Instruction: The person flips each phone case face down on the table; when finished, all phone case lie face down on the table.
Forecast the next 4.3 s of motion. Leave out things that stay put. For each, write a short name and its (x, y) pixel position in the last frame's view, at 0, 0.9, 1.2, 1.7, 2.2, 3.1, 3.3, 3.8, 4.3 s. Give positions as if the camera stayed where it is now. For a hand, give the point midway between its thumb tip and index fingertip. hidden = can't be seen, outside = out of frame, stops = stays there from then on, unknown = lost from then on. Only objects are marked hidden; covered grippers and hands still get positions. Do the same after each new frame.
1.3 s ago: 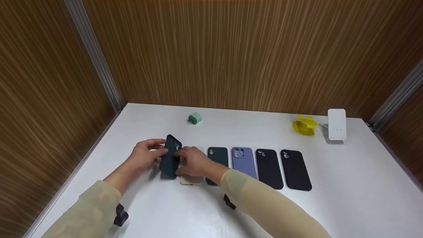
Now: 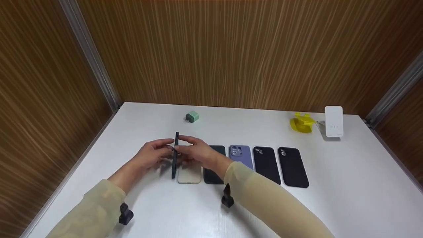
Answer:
dark green phone case: (175, 155) (178, 152) (176, 151) (173, 152) (170, 154) (168, 156) (168, 156) (167, 157) (166, 159)
left hand: (177, 143) (179, 146) (177, 146) (173, 145) (170, 146) (168, 147) stops
right hand: (180, 141) (185, 137) (185, 137) (185, 141) (185, 145) (182, 148) (182, 149) (181, 153) (181, 157)

